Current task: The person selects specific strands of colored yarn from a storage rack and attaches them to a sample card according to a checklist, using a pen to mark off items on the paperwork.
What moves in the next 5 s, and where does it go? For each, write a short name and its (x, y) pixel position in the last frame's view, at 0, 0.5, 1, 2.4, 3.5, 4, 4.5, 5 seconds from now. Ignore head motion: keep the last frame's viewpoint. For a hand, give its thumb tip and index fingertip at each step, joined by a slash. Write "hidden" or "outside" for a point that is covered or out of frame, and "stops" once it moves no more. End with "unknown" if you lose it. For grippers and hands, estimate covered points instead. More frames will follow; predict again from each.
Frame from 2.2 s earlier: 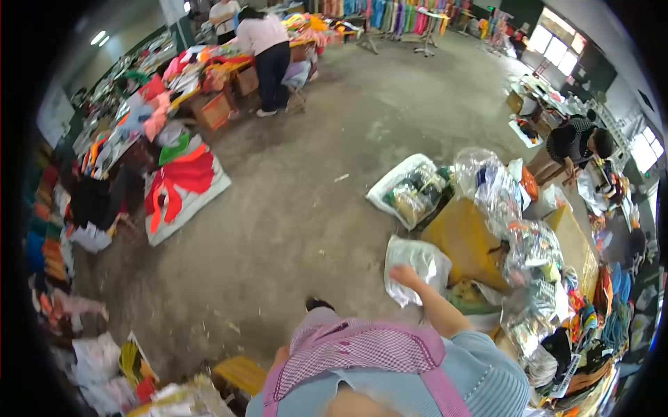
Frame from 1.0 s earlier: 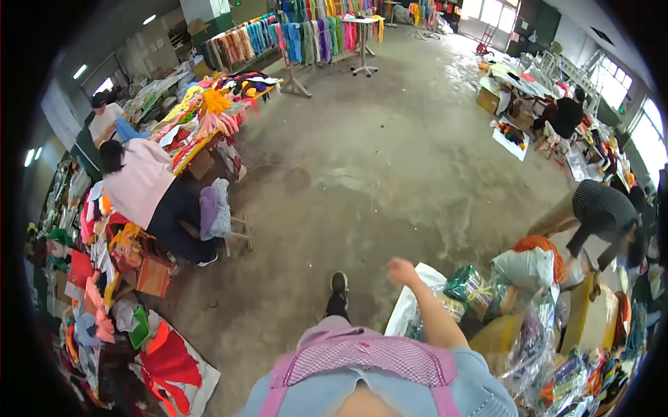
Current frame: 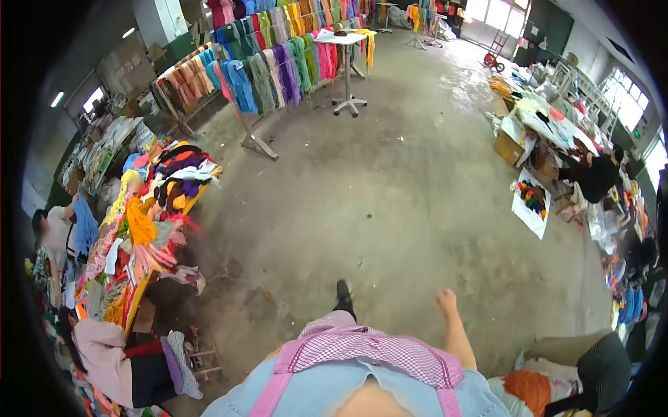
left hand: (308, 341)/(305, 337) (338, 177)/(336, 180) (371, 134)/(371, 137) (362, 29)/(360, 29) (333, 32)/(330, 32) (347, 20)/(346, 20) (366, 28)/(362, 26) (361, 25)/(360, 24)
right hand: (439, 295)/(438, 296) (436, 223)/(438, 224) (447, 145)/(450, 148) (409, 51)/(410, 52) (370, 27)/(370, 28) outside outside outside

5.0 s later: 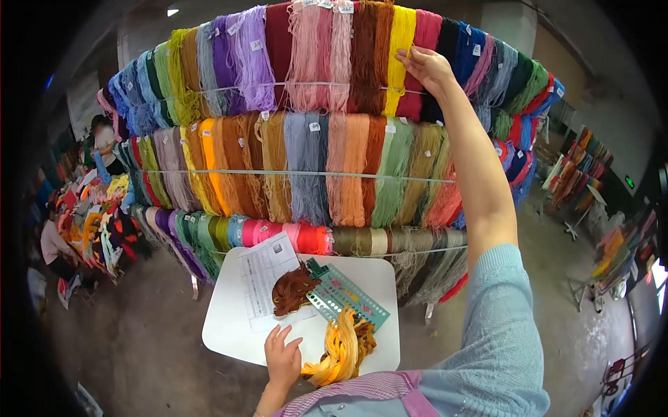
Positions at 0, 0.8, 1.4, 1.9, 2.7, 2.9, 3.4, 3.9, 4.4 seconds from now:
yellow yarn strand: (403, 60) (442, 279) (358, 294) (352, 297) (364, 296) (363, 296) (350, 296) (351, 303) (357, 306)
left hand: (295, 349)/(300, 342) (263, 340)/(267, 334) (306, 299)/(306, 296) (309, 298)/(310, 291) (301, 300)/(300, 294) (308, 300)/(308, 295) (306, 299)/(309, 295) (303, 302)/(306, 302) (313, 310)/(314, 305)
right hand: (414, 47)/(407, 46) (445, 326)/(448, 328) (318, 291)/(317, 288) (315, 295)/(316, 291) (322, 289)/(322, 286) (322, 288)/(322, 286) (312, 296)/(313, 290) (308, 303)/(310, 296) (310, 309)/(313, 289)

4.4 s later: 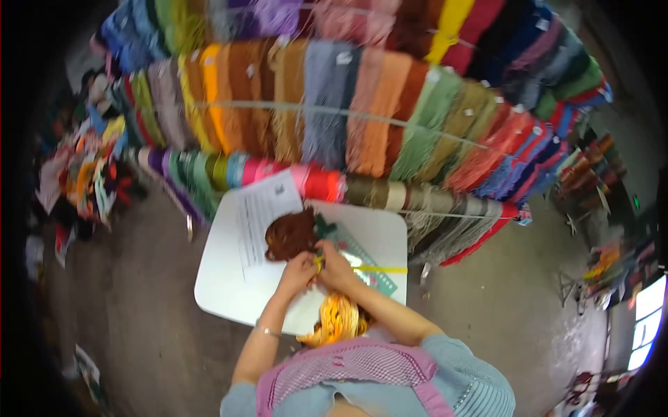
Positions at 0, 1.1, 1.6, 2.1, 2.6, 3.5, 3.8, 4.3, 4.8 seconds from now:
yellow yarn strand: (367, 269) (251, 278) stops
yellow yarn strand: hidden hidden outside (449, 154) (413, 262) (382, 256) (376, 257) (310, 249) (253, 262)
green perforated sample card: (359, 267) (359, 267) (359, 267) (359, 267) (359, 267) (346, 270) (345, 264) (351, 263) (353, 264)
left hand: (318, 267)/(318, 262) (192, 305)/(195, 303) (200, 302)/(203, 300) (205, 301)/(210, 301) (306, 259)/(310, 252) (322, 250)/(324, 251) (301, 251)/(305, 250) (260, 248)/(258, 257) (171, 286)/(175, 289)
right hand: (315, 267)/(320, 244) outside outside (430, 206)/(429, 207) (361, 236)/(359, 232) (328, 253)/(329, 245) (326, 255)/(329, 245) (327, 255)/(337, 236) (399, 130)/(397, 127)

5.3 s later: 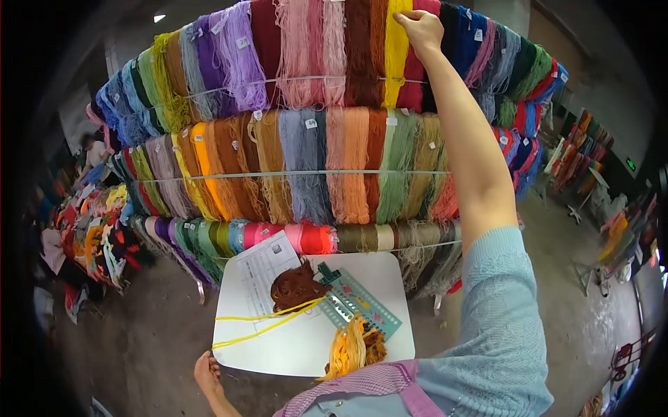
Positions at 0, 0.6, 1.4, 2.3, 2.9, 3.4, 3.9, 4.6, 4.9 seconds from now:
yellow yarn strand: hidden (402, 33) (405, 39) (330, 213) (294, 307) (450, 245) (398, 291) (405, 289) (409, 287)
left hand: (203, 355)/(207, 353) (210, 362)/(213, 360) (222, 372)/(224, 369) outside/(230, 416) (248, 382)/(256, 382) (244, 332)/(244, 328) (329, 293)/(333, 291) (331, 290)/(333, 291) (333, 289)/(338, 291)
right hand: (398, 14)/(404, 13) (410, 14)/(408, 14) (399, 29)/(406, 27) (315, 51)/(325, 45) (262, 324)/(267, 326) (485, 212)/(484, 204) (341, 287)/(341, 284) stops

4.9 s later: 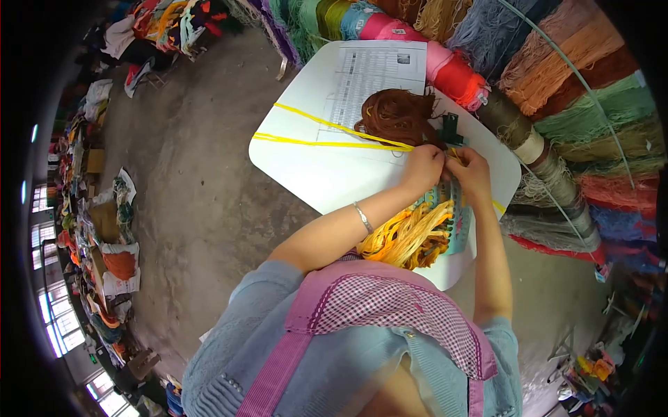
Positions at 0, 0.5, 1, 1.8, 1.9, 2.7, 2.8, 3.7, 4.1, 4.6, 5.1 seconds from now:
yellow yarn strand: (497, 205) (489, 202) (477, 200) (339, 123) stops
green perforated sample card: (446, 195) (439, 193) (431, 195) (443, 191) stops
left hand: (444, 153)/(447, 159) (436, 153)/(437, 155) (442, 159)/(450, 161) (223, 112)/(228, 106) (237, 123)/(243, 120) (327, 146)/(334, 144) (340, 151)/(347, 149) (376, 140)/(381, 139) unknown
right hand: (448, 159)/(452, 154) (444, 161)/(450, 155) (442, 167)/(462, 148) (442, 168)/(454, 153) (479, 146)/(484, 139) (654, 161)/(654, 158) unknown

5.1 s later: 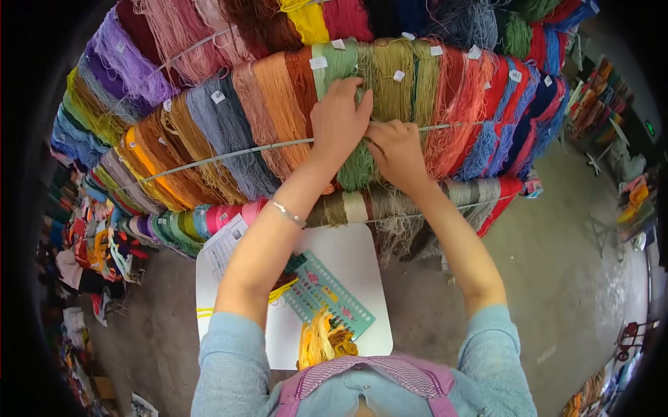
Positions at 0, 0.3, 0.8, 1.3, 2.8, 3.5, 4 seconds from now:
pale olive yarn strand: (365, 83) (366, 79) (370, 98) (377, 89) (423, 313) (276, 388) (199, 405)
left hand: (366, 91)/(361, 82) (364, 88)/(355, 95) (374, 140)/(365, 143) (370, 91)/(371, 84) (350, 292)/(353, 293) (280, 374)/(282, 373) outside
right hand: (375, 144)/(370, 133) (381, 148)/(373, 133) (386, 107)/(378, 102) (388, 120)/(381, 122) (524, 329)/(522, 330) (280, 218)/(278, 196) (170, 294)/(171, 297)

